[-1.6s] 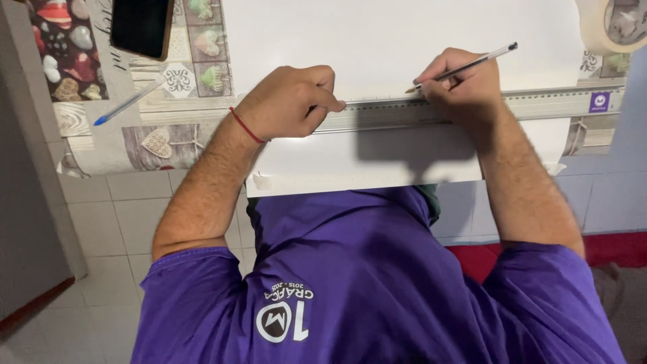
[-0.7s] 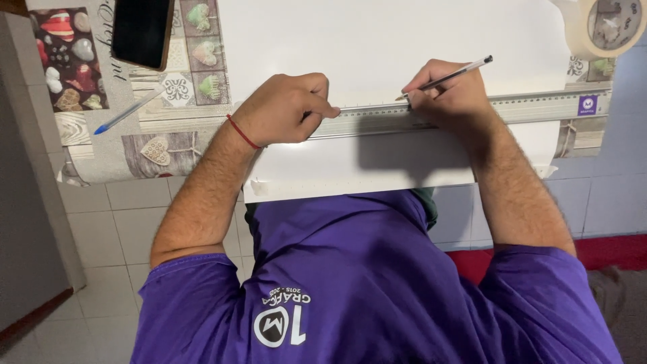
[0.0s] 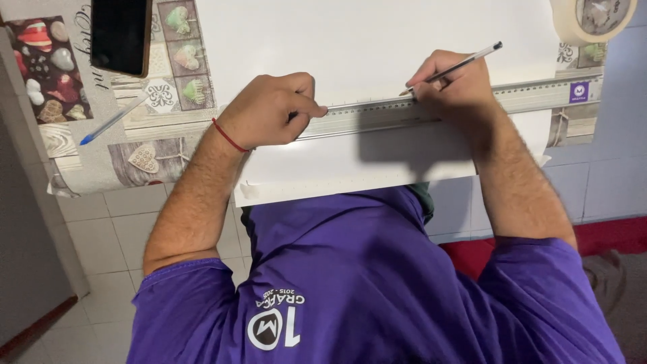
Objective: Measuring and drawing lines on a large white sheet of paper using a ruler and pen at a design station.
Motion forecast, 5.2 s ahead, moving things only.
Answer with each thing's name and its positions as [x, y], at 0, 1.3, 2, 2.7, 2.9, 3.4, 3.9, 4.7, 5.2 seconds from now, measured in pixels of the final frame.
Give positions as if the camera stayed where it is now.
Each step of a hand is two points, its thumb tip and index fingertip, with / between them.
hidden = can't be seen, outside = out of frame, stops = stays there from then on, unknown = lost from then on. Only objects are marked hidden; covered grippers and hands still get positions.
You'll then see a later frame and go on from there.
clear ballpoint pen with black end: [451, 70] [473, 48] [458, 70] [459, 72] [459, 71] [459, 72] [486, 62] [480, 64] [474, 67]
left hand: [299, 109]/[323, 116] [366, 108]/[364, 122] [371, 105]/[358, 110] [385, 106]/[354, 116] [386, 106]/[355, 113] [386, 105]/[354, 112] [379, 106]/[357, 111] [389, 117]/[402, 99] [391, 118]/[400, 99]
right hand: [421, 89]/[414, 90] [437, 68]/[436, 68] [425, 81]/[425, 86] [426, 87]/[425, 86] [423, 85]/[424, 86] [424, 86]/[424, 87] [442, 72]/[444, 75] [442, 79]/[443, 80] [437, 82]/[439, 87]

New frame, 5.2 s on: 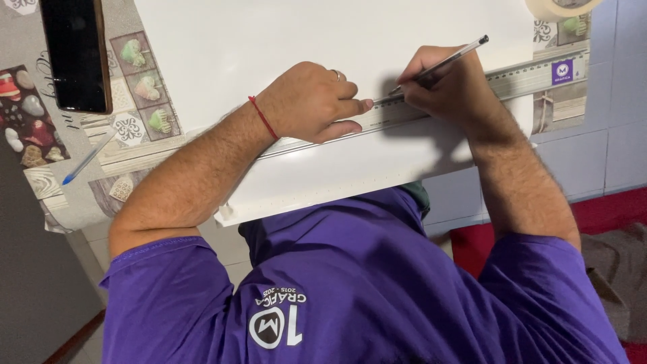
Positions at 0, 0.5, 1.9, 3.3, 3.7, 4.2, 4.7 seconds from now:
clear ballpoint pen with black end: [439, 65] [437, 67] [451, 64] [470, 60] [469, 62] [507, 48] [491, 59]
left hand: [359, 127]/[367, 105] [359, 127]/[366, 106] [400, 108]/[379, 107] [390, 109]/[411, 98] [393, 106]/[413, 96] [407, 104]/[401, 101] [406, 105]/[407, 102]
right hand: [404, 83]/[405, 89] [403, 84]/[402, 87] [415, 80]/[417, 83] [433, 77]/[431, 76] [432, 77]/[430, 77] [458, 60]/[463, 64] [449, 77]/[450, 76]

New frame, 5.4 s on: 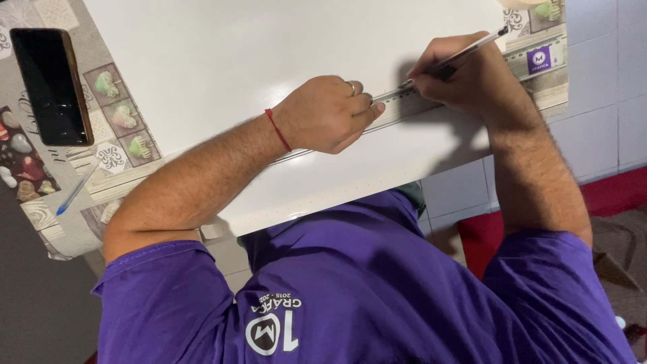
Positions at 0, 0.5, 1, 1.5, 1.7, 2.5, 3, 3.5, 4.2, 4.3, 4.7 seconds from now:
clear ballpoint pen with black end: [454, 58] [487, 38] [488, 40] [469, 55] [470, 55] [488, 42] [481, 46] [480, 47] [508, 36] [503, 39] [498, 42]
left hand: [363, 117]/[380, 103] [373, 111]/[368, 110] [378, 110]/[366, 112] [378, 110]/[366, 112] [379, 110]/[368, 112] [376, 112]/[371, 114] [412, 118]/[398, 107] [413, 116]/[399, 106] [419, 123]/[424, 90] [419, 131]/[434, 92] [416, 128]/[436, 91]
right hand: [414, 82]/[414, 79] [437, 55]/[440, 57] [440, 61]/[443, 59] [429, 77]/[429, 73] [427, 77]/[430, 73] [443, 69]/[445, 66] [443, 66]/[441, 67] [443, 66]/[441, 67] [461, 54]/[464, 56] [459, 59]/[462, 61] [459, 58]/[459, 63]

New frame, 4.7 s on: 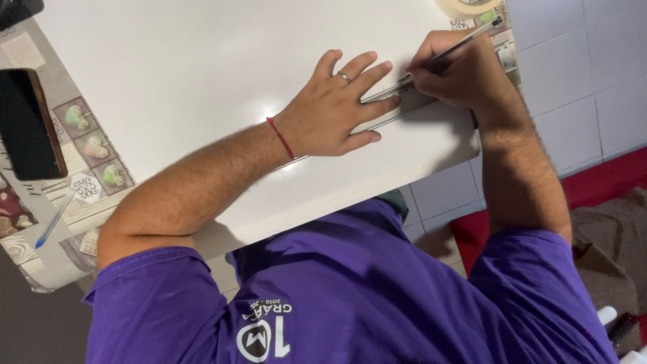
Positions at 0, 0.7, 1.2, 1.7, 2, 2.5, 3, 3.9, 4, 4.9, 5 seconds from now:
clear ballpoint pen with black end: [450, 51] [471, 37] [467, 38] [463, 42] [478, 35] [479, 38] [479, 36] [490, 32] [489, 32] [490, 30] [485, 32]
left hand: [380, 137]/[395, 101] [382, 136]/[394, 101] [390, 135]/[401, 100] [394, 137]/[405, 101] [393, 138]/[400, 103] [395, 136]/[417, 97] [396, 135]/[419, 97] [405, 137]/[423, 91] [414, 137]/[439, 85] stops
right hand: [416, 67]/[416, 72] [429, 56]/[428, 56] [429, 59]/[430, 62] [434, 61]/[430, 66] [438, 53]/[440, 55] [446, 55]/[443, 60] [448, 56]/[443, 60] [462, 47]/[457, 51] stops

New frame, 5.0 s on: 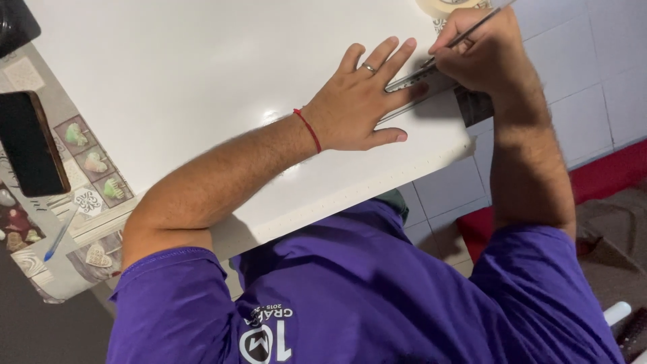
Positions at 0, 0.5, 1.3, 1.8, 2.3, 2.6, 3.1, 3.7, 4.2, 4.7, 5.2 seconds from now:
clear ballpoint pen with black end: [469, 31] [480, 32] [455, 101] [270, 275] [365, 206] [336, 189] outside outside [150, 321] [85, 329] [85, 329]
long silver ruler with purple sticker: [351, 123] [351, 123] [351, 123] [306, 141] [319, 137] [280, 97] [114, 302] stops
large white paper sheet: [269, 76] [269, 76] [269, 76] [269, 76] [269, 76] [269, 76] [269, 76] [269, 76] [269, 76] [261, 109] [242, 126]
left hand: [407, 137]/[422, 87] [405, 138]/[420, 90] [348, 142]/[347, 86] [97, 238]/[97, 228] [100, 245]/[90, 231] [158, 227]/[153, 211] [231, 217]/[215, 173] [164, 237]/[144, 204] [150, 245]/[137, 210] [205, 269]/[204, 267] [225, 244]/[196, 223]
right hand: [445, 48]/[441, 53] [461, 43]/[450, 40] [456, 15]/[452, 18] [379, 143]/[379, 101] [421, 123]/[434, 87] [406, 97]/[415, 64] [275, 181]/[282, 157] [281, 177]/[288, 155] [325, 133]/[263, 112] [316, 198]/[290, 193] [301, 200]/[275, 158]

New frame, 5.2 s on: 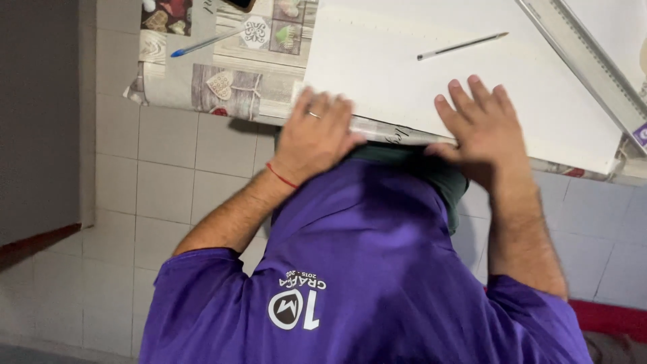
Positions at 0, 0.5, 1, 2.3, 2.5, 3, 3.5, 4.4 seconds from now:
large white paper sheet: [477, 42] [466, 44] [486, 28] stops
left hand: [366, 135]/[351, 103] [336, 134]/[318, 93] [330, 123]/[315, 93] [337, 142]/[316, 94] [337, 142]/[316, 94] [345, 93]/[333, 54] [348, 69]/[338, 18] [353, 64]/[338, 21]
right hand: [428, 148]/[433, 100] [382, 156]/[391, 106] [381, 159]/[391, 109] [388, 160]/[388, 116] [389, 171]/[388, 118] [430, 136]/[439, 94] [452, 100]/[470, 68] [454, 99]/[470, 68]

